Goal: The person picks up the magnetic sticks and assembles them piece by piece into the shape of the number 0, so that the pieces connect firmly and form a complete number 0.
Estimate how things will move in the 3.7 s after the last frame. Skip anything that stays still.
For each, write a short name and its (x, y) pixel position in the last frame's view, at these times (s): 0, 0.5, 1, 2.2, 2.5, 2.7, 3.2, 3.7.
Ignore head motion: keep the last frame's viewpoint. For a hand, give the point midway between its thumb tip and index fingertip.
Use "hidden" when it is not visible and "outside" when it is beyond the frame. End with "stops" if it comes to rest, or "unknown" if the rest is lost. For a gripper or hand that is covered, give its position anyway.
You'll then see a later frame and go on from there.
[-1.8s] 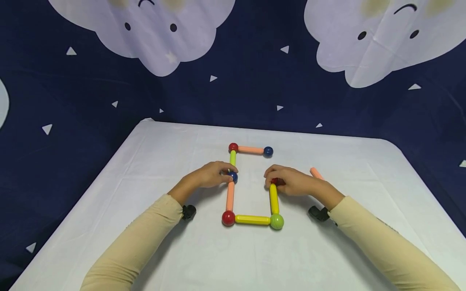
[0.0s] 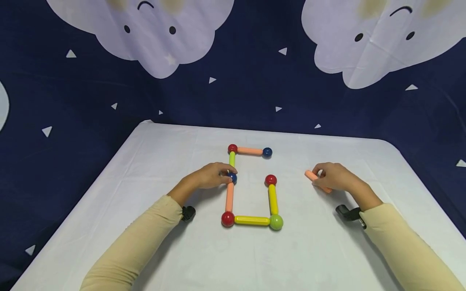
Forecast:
salmon-pink magnetic stick: (318, 181) (307, 171) (297, 165) (271, 163) stops
right hand: (314, 180) (304, 168) (295, 160) (272, 155) (270, 156) stops

